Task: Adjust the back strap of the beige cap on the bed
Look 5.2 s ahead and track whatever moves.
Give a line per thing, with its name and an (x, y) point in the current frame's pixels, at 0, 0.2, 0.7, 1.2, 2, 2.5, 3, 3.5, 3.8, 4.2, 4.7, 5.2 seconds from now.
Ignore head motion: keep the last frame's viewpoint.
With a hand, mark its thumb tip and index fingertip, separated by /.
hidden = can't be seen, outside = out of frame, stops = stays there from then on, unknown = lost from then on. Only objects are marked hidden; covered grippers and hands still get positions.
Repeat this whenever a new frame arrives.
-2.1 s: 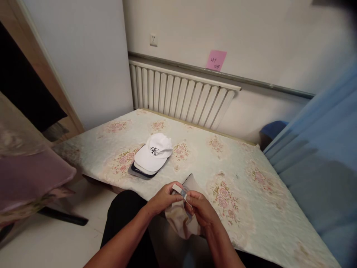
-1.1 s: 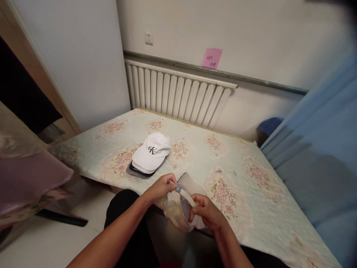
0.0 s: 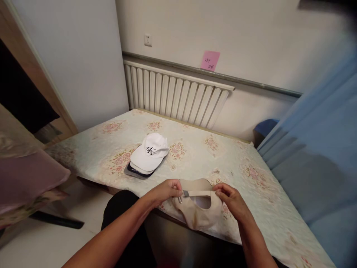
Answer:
left hand: (184, 194)/(181, 193) (191, 197)/(188, 197) (197, 204)/(195, 202) (194, 208)/(193, 206) (192, 210)/(191, 207) (190, 211)/(191, 208) (189, 212)/(190, 209) (189, 212)/(190, 209) (191, 211)/(190, 210) (193, 210)/(192, 209) (188, 216)/(191, 209) (189, 214)/(190, 209)
right hand: (216, 192)/(214, 191) (221, 190)/(218, 190) (202, 204)/(198, 200) (201, 212)/(195, 205) (200, 212)/(194, 206) (202, 213)/(194, 208) (198, 214)/(193, 208) (198, 214)/(194, 208) (201, 213)/(192, 207) (196, 212)/(195, 212) (195, 210)/(197, 211) (195, 210)/(199, 212)

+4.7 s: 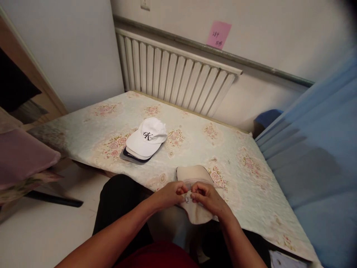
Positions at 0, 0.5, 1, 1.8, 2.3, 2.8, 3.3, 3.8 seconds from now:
beige baseball cap: (196, 191) (195, 192) (195, 191) (199, 190) (199, 188) (200, 186) (200, 174) (204, 168)
left hand: (184, 201)/(188, 195) (185, 199)/(187, 194) (188, 193)/(186, 192) (188, 194)/(183, 193) (190, 209)/(199, 202) (198, 205)/(195, 208) (204, 191)/(203, 191) (207, 180)/(207, 173)
right hand: (192, 196)/(194, 196) (191, 195)/(196, 198) (189, 194)/(190, 195) (191, 218)/(191, 223) (204, 210)/(198, 211) (210, 207)/(206, 210) (213, 183)/(209, 188) (219, 163)/(219, 169)

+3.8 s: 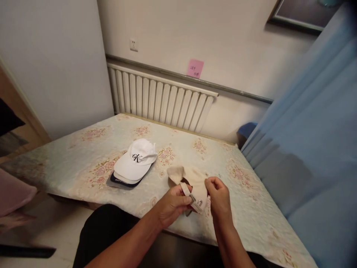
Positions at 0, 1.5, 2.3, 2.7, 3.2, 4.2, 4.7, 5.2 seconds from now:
left hand: (193, 200)/(194, 192) (185, 199)/(184, 199) (186, 201)/(184, 206) (189, 204)/(186, 208) (193, 215)/(190, 210) (190, 209)/(186, 205) (191, 212)/(191, 204) (184, 207)/(182, 203)
right hand: (205, 180)/(206, 186) (197, 205)/(196, 204) (194, 202)/(198, 212) (195, 201)/(201, 207) (197, 201)/(202, 207) (194, 202)/(198, 208) (193, 204)/(198, 209) (193, 212)/(196, 206)

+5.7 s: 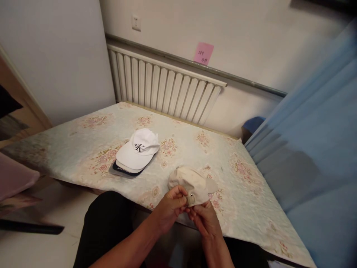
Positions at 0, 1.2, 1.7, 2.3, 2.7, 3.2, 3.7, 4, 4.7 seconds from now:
left hand: (188, 200)/(185, 196) (190, 199)/(187, 202) (186, 199)/(183, 201) (188, 200)/(181, 201) (186, 202)/(180, 203) (186, 203)/(181, 203) (185, 201)/(179, 201) stops
right hand: (192, 206)/(191, 202) (190, 204)/(192, 194) (189, 205)/(192, 193) (187, 205)/(189, 192) (186, 206)/(189, 196) (184, 209)/(187, 199) (183, 209)/(186, 200) stops

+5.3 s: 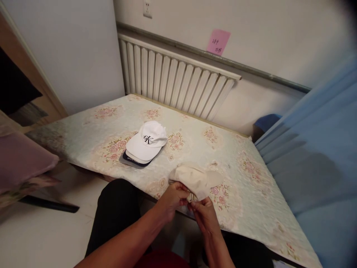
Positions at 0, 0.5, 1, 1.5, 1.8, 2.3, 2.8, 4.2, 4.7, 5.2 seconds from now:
beige baseball cap: (194, 181) (195, 181) (197, 181) (199, 180) stops
right hand: (191, 202)/(193, 191) (193, 197)/(194, 195) (195, 194)/(196, 194) (198, 194)/(202, 198) (199, 195)/(203, 193) (201, 195)/(204, 188) (202, 195)/(206, 184) (201, 195)/(202, 187) (199, 195)/(201, 188) unknown

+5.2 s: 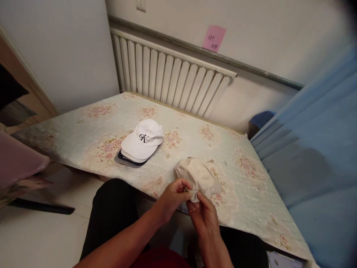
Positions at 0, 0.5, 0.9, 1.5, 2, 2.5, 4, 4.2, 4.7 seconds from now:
left hand: (193, 195)/(190, 190) (193, 194)/(190, 189) (193, 196)/(190, 190) (191, 196)/(188, 191) (191, 196)/(187, 191) (191, 198)/(188, 191) (190, 196)/(187, 190) (189, 196)/(187, 190) (188, 185)/(187, 184)

